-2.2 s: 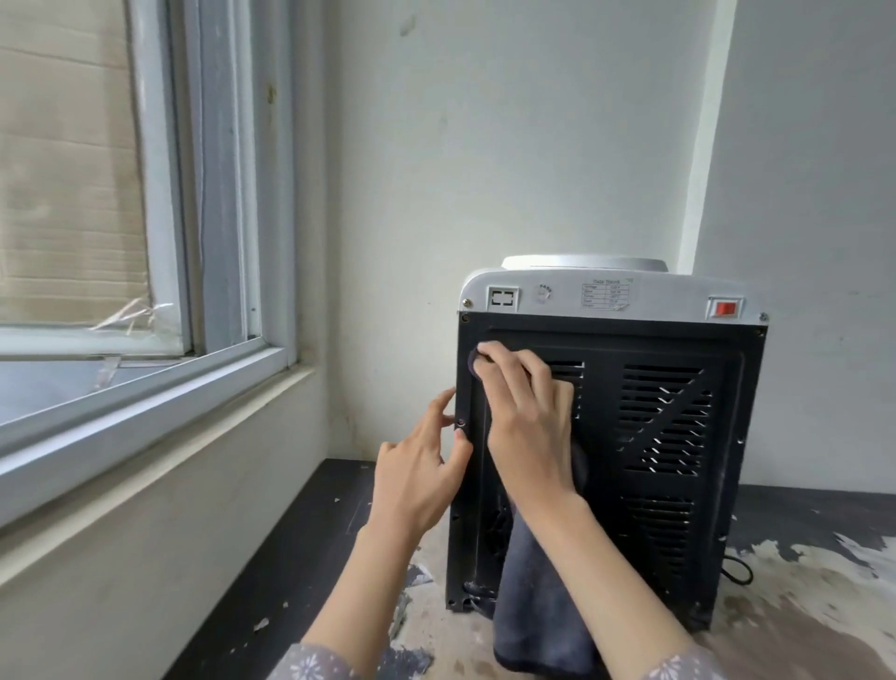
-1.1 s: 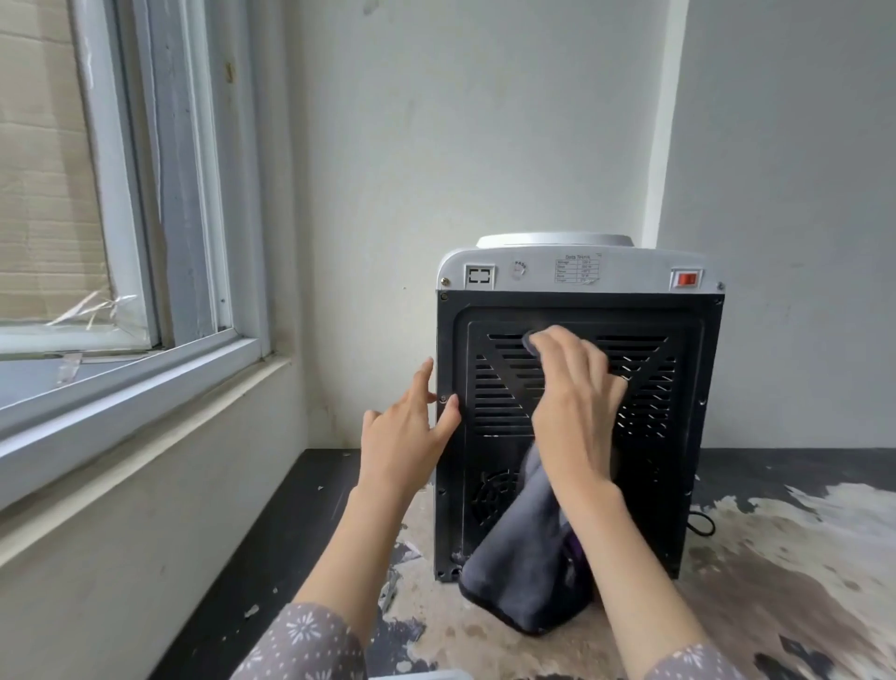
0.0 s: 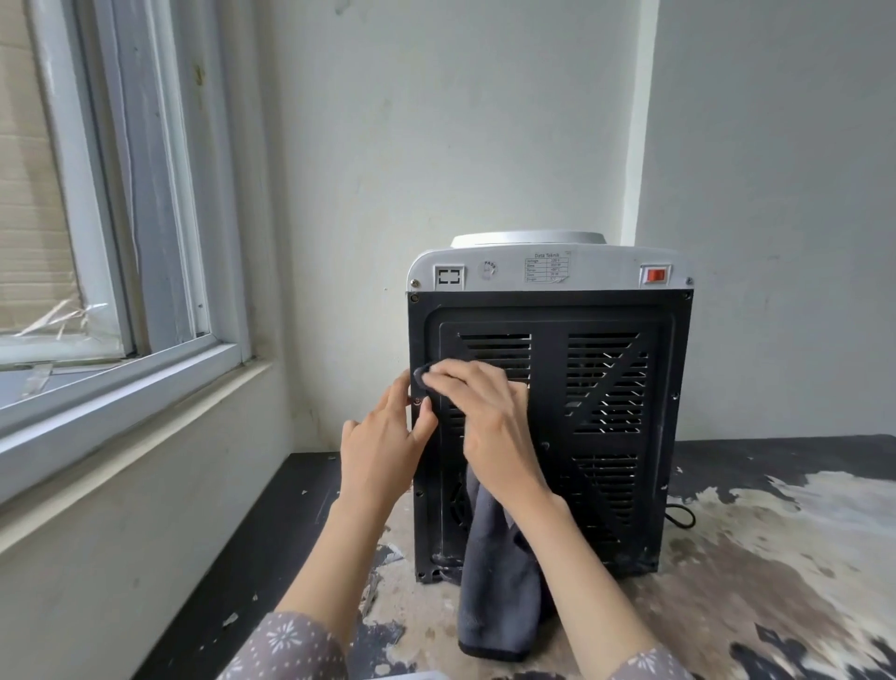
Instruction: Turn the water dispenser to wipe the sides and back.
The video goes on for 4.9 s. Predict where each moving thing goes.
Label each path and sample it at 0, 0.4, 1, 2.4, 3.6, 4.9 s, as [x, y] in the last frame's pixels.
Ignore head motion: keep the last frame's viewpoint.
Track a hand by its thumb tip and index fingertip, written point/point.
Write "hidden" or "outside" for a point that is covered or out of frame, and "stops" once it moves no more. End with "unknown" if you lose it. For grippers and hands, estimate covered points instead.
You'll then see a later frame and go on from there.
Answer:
gray and purple cleaning cloth: [497, 547] [520, 532] [483, 546] [581, 525] [573, 511] [514, 535]
left hand: [424, 396]/[410, 370] [423, 397]/[412, 376] [423, 399]/[409, 382] [422, 399]/[412, 385] [420, 399]/[411, 380] [422, 400]/[410, 395]
right hand: [468, 396]/[430, 371] [504, 386]/[463, 343] [474, 399]/[449, 347] [563, 376]/[523, 335] [568, 363]/[537, 341] [496, 392]/[518, 330]

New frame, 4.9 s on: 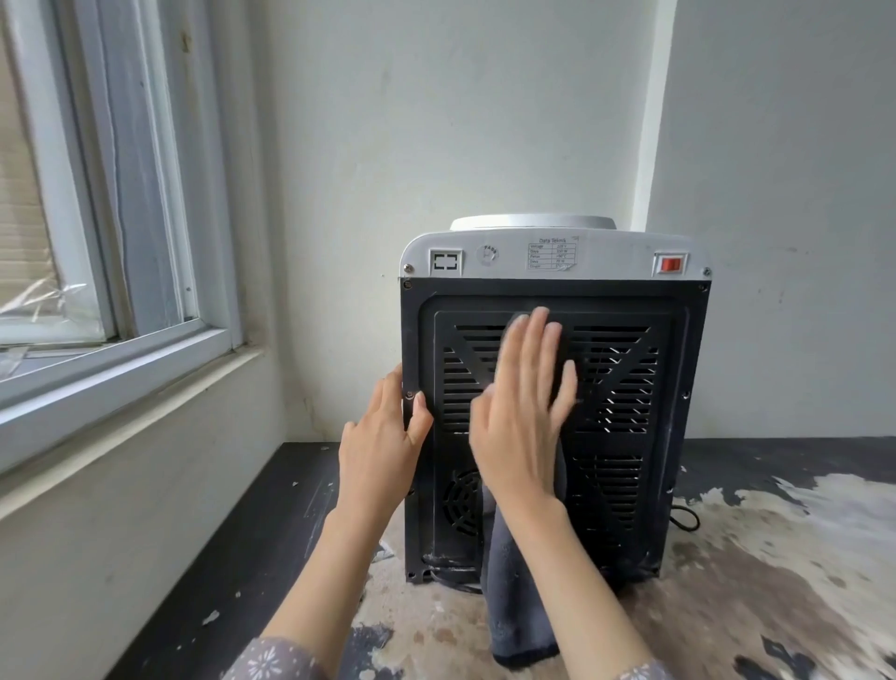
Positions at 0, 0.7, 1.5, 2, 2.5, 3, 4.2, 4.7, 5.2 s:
gray and purple cleaning cloth: [510, 540] [460, 481] [541, 571] [496, 580] [454, 487] [412, 455] [431, 488] [462, 491] [475, 493]
left hand: [415, 394]/[402, 388] [375, 381]/[411, 364] [396, 399]/[410, 380] [412, 401]/[400, 361] [466, 385]/[432, 380] [409, 331]/[420, 315] [500, 364]/[504, 345] [507, 381]/[516, 352] [502, 377]/[513, 343]
right hand: [494, 387]/[519, 321] [453, 302]/[427, 252] [439, 558]/[397, 534] [477, 496]/[500, 506] [455, 340]/[452, 332] [538, 281]/[539, 242] [548, 291]/[536, 251] [542, 292]/[533, 254] [580, 273]/[547, 233]

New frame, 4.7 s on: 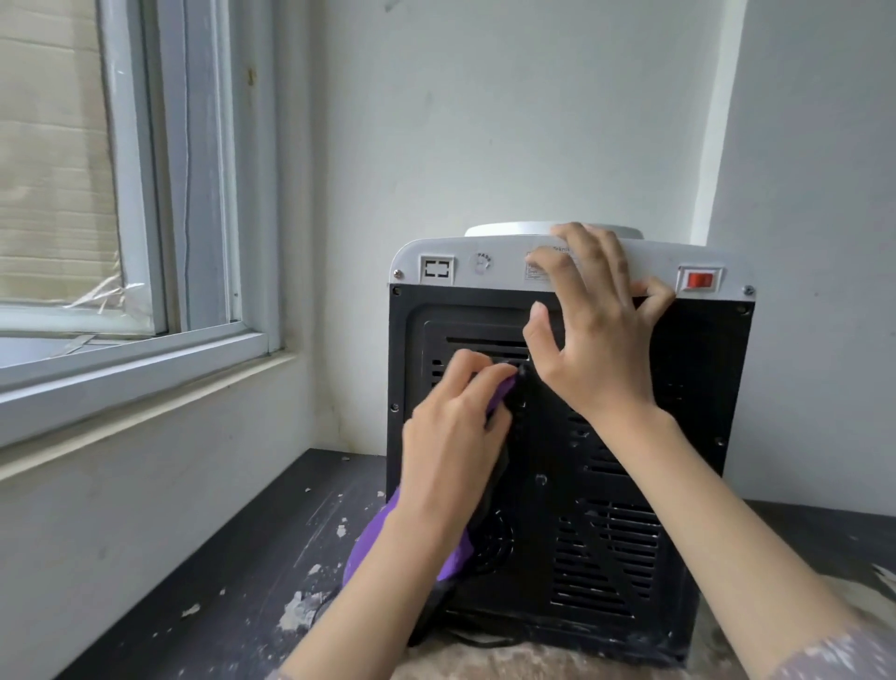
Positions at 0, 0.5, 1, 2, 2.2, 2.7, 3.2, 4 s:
gray and purple cleaning cloth: [434, 519] [448, 523] [450, 524] [433, 526] [426, 547] [442, 556] [460, 547] [463, 567]
left hand: [498, 401]/[512, 370] [494, 397]/[510, 361] [499, 384]/[522, 355] [494, 365]/[520, 343] [476, 400]/[503, 376] [488, 452]/[519, 392] [469, 437]/[500, 380] [480, 462]/[513, 402]
right hand: [541, 305]/[536, 264] [583, 284]/[550, 241] [583, 275]/[555, 251] [574, 286]/[556, 264] [578, 300]/[556, 274] [582, 307]/[554, 266] [575, 307]/[556, 269] [568, 307]/[554, 270]

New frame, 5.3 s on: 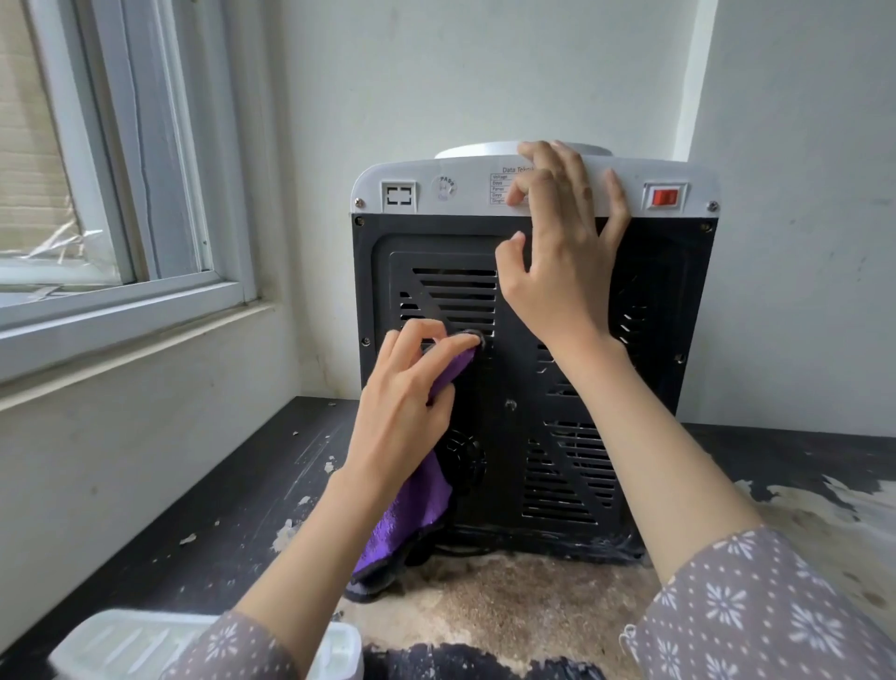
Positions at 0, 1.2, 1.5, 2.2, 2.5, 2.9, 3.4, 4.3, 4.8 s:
gray and purple cleaning cloth: [416, 498] [415, 506] [433, 499] [433, 510] [427, 512] [436, 513] [389, 541] [505, 467] [494, 397]
left hand: [435, 372]/[470, 333] [431, 389]/[464, 349] [456, 385]/[485, 340] [450, 389]/[480, 347] [439, 389]/[466, 355] [458, 393]/[485, 353] [416, 419]/[456, 406] [409, 392]/[396, 387] [391, 385]/[369, 336]
right hand: [525, 236]/[518, 205] [518, 244]/[517, 223] [512, 243]/[514, 221] [512, 241]/[514, 223] [513, 241]/[514, 223] [507, 235]/[513, 219] [519, 376]/[501, 361] [549, 313]/[524, 328] [439, 333]/[449, 283]

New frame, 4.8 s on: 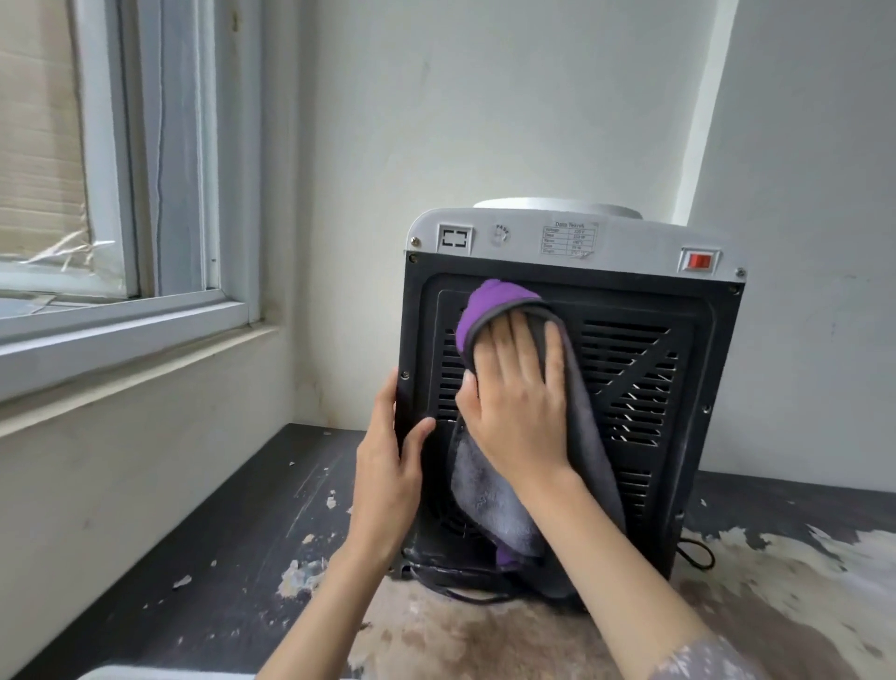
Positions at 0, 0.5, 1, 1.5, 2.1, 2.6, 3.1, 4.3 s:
gray and purple cleaning cloth: [529, 442] [534, 544] [553, 538] [544, 532] [539, 534] [526, 528] [524, 529] [531, 521]
left hand: [422, 423]/[401, 372] [412, 427]/[407, 377] [404, 428]/[408, 386] [404, 428]/[411, 390] stops
right hand: [476, 374]/[488, 326] [508, 497]/[479, 454] [527, 464]/[498, 431] [524, 454]/[487, 424] [498, 465]/[469, 424] [503, 450]/[467, 404] [496, 458]/[465, 412] [533, 443]/[505, 400]

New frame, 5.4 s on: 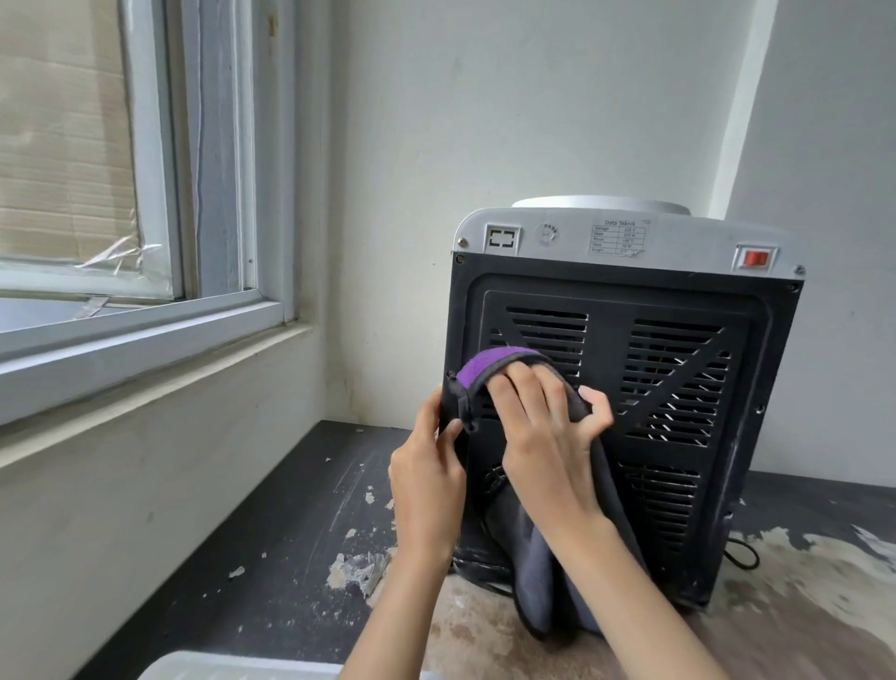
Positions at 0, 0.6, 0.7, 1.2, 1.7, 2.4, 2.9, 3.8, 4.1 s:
gray and purple cleaning cloth: [543, 498] [568, 496] [565, 489] [594, 490] [656, 531] [705, 573] [684, 593] [692, 601] [684, 590]
left hand: [447, 427]/[450, 390] [451, 426]/[452, 390] [451, 425]/[452, 390] [449, 425]/[450, 393] [448, 424]/[447, 392] [453, 498]/[439, 461] stops
right hand: [537, 410]/[505, 376] [576, 414]/[537, 362] [569, 419]/[532, 359] [569, 411]/[559, 354] [679, 431]/[672, 384] [655, 556]/[653, 517] [709, 569]/[698, 506] [735, 563]/[714, 511] [663, 549]/[644, 506]

